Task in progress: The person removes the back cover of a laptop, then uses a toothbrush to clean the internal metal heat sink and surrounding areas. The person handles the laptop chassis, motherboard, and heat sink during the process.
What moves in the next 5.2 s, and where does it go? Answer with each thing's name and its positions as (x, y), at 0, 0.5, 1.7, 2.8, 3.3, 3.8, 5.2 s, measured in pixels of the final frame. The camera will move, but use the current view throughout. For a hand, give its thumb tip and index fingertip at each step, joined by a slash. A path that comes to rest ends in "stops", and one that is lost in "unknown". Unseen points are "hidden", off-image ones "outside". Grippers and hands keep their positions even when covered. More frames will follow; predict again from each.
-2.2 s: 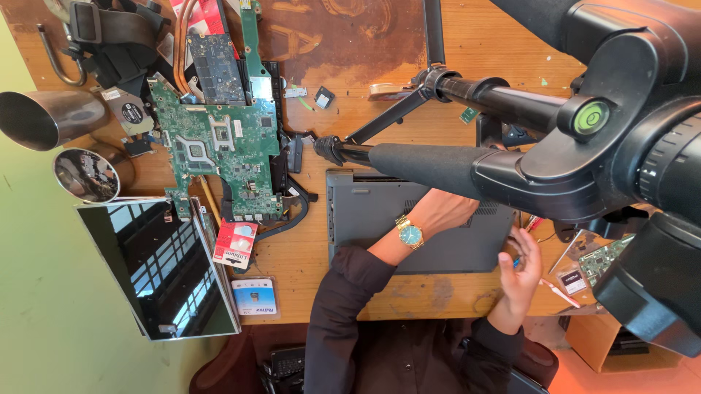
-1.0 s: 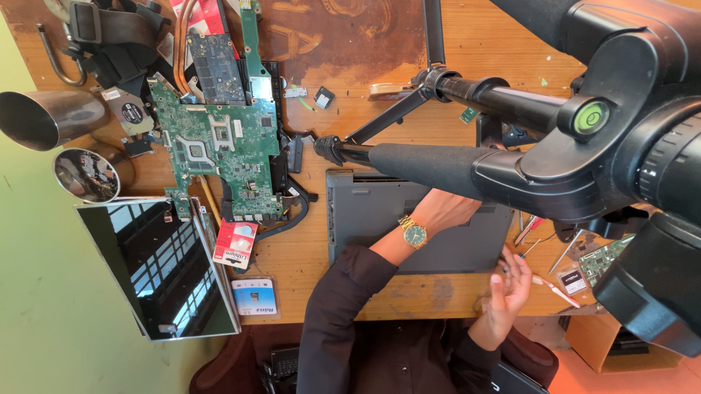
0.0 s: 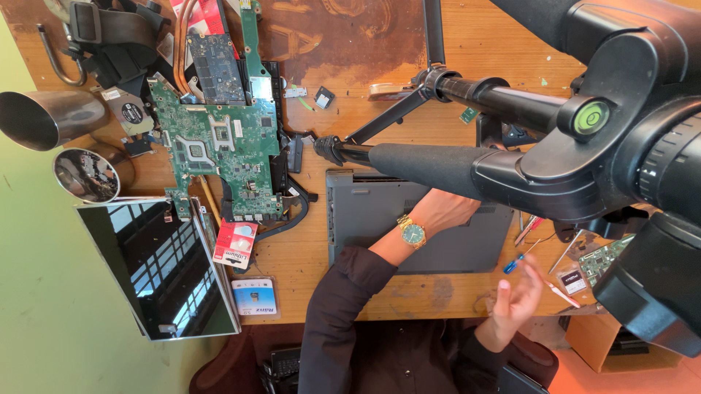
left hand: (471, 196)/(470, 183) (475, 198)/(474, 181) (432, 192)/(416, 186) (372, 193)/(371, 178) (361, 211)/(354, 196) (357, 254)/(330, 238) (327, 278)/(340, 284)
right hand: (506, 280)/(527, 266) (472, 192)/(485, 173) (436, 197)/(440, 177) (390, 197)/(398, 176) (372, 198)/(383, 179) (367, 202)/(384, 180) (368, 193)/(366, 171)

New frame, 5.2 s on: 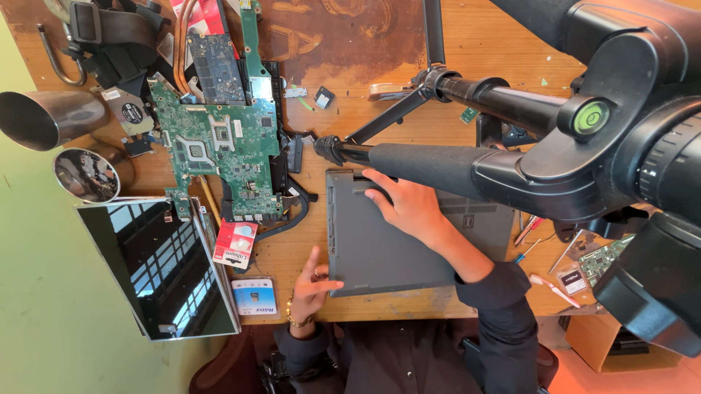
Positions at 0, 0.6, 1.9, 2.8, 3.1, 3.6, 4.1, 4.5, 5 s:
large green motherboard: (219, 142) (219, 142) (219, 142) (218, 150) (176, 223) (209, 311) (309, 317) (353, 312) hidden
left hand: (327, 278)/(339, 284) (332, 261)/(331, 261) (332, 262)/(325, 261) (273, 212)/(222, 204) (175, 314)/(170, 262) (214, 362)/(225, 337) (235, 328)/(283, 311) (284, 277)/(320, 286) (318, 244)/(348, 236)
right hand: (368, 193)/(366, 172) (433, 247)/(429, 209) (552, 326)/(528, 275) (551, 319)/(524, 280) stops

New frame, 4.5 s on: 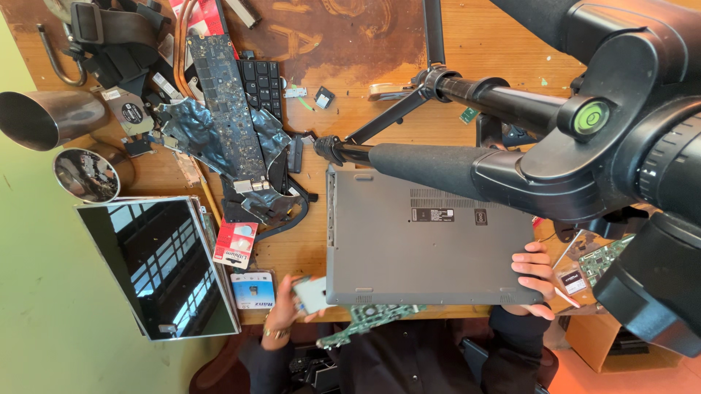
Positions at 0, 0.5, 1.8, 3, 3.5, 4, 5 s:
left hand: (284, 277)/(320, 287) (318, 244)/(348, 236) (340, 256)/(345, 251) (347, 282)/(336, 260) (345, 286)/(332, 263) (336, 283)/(340, 278) (346, 275)/(333, 253)
right hand: (555, 318)/(523, 279) (552, 319)/(520, 280) (505, 271)/(499, 262) (423, 278)/(422, 264) (425, 285)/(426, 275) (437, 297)/(430, 286) (424, 284)/(420, 279)

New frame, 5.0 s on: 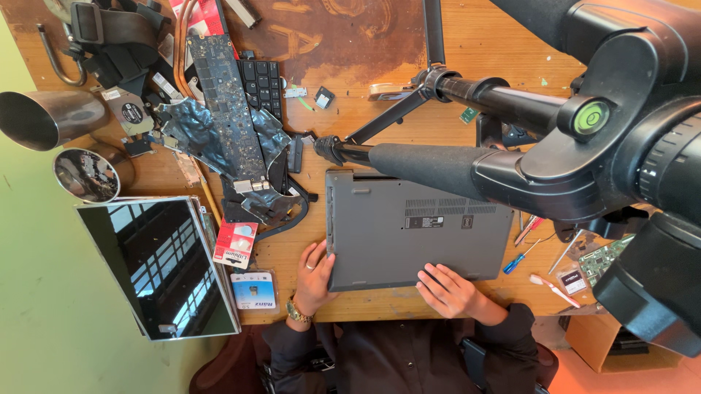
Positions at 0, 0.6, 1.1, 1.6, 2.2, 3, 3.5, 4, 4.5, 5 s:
gray laptop back cover: (422, 233) (423, 236) (422, 233) (425, 237) (437, 237) (466, 283) (524, 283) (625, 335) (608, 280) (592, 271)
pink and white toothbrush: (555, 290) (555, 290) (555, 290) (555, 290) (555, 290) (555, 290) (555, 290) (555, 290) (555, 290) (532, 302)
left hand: (346, 276)/(333, 254) (341, 278)/(335, 255) (338, 274)/(333, 253) (328, 283)/(334, 256) (340, 266)/(331, 251) (349, 277)/(334, 276) (367, 227)/(351, 230) (364, 215)/(351, 215) stops
right hand: (425, 285)/(420, 280) (424, 283)/(411, 272) (466, 276)/(462, 261) (510, 274)/(506, 267) (541, 258)/(551, 255) (548, 277)/(545, 269) (558, 296)/(565, 286) (648, 358)/(668, 357) (653, 340)/(674, 341) (656, 328)/(677, 328)

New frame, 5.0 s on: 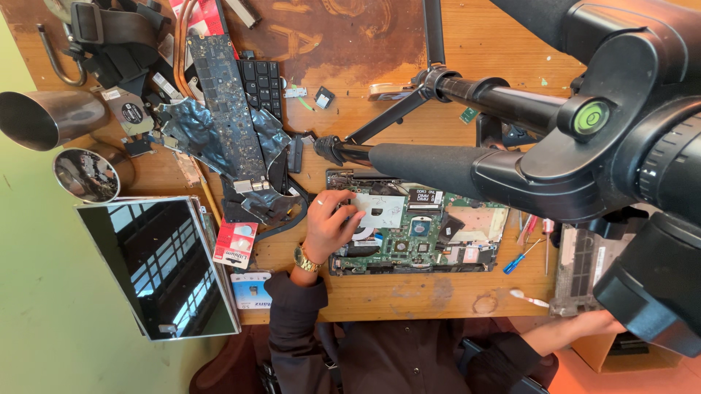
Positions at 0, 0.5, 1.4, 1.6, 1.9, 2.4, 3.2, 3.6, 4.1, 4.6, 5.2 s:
silver laptop cooling fan: (361, 232) (361, 232) (361, 232) (361, 232) (355, 229) (350, 229) (340, 233) (342, 233) (334, 236) (391, 233) (430, 217)
left hand: (364, 212)/(352, 211) (363, 211)/(351, 211) (354, 220)/(338, 213) (371, 244)/(338, 222) (366, 236)/(341, 214) (349, 239)/(338, 220) (333, 252)/(337, 223) (347, 250)/(337, 219) (336, 253)/(327, 224) (373, 236)/(382, 227) (415, 224)/(419, 208)
right hand: (655, 327)/(676, 326) (640, 310)/(658, 308) (457, 205)/(460, 193) (454, 204)/(460, 194) (453, 207)/(455, 193) (460, 206)/(452, 194) (462, 203)/(463, 195) (464, 203)/(466, 198) (465, 206)/(464, 202) (444, 242)/(448, 221) (440, 245)/(442, 226)

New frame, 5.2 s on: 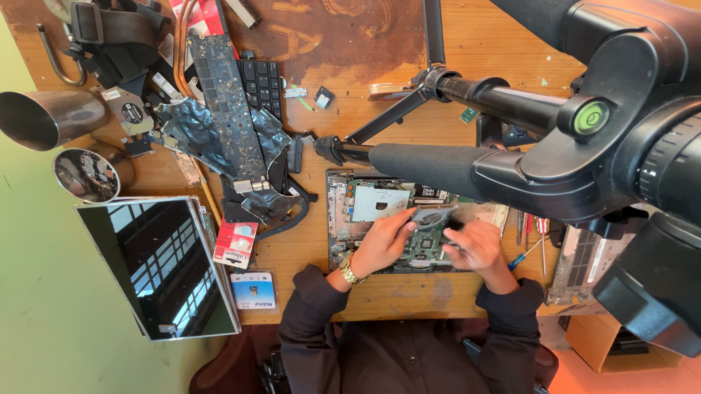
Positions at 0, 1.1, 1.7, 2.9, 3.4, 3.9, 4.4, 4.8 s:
silver laptop cooling fan: (430, 218) (436, 228) (512, 230) (569, 229) stops
pink and white toothbrush: hidden hidden (509, 281) (507, 289) (507, 289) (507, 289) (499, 292) (498, 291)
left hand: (415, 225)/(419, 208) (405, 236)/(422, 220) (399, 238)/(400, 223) (335, 270)/(340, 247) (336, 275)/(332, 250) stops
right hand: (441, 246)/(443, 227) (453, 220)/(451, 221) (538, 246)/(535, 230) (580, 238)/(588, 238) (568, 235)/(577, 233) (557, 234)/(565, 224) (523, 240)/(527, 230) (506, 239)/(511, 229)

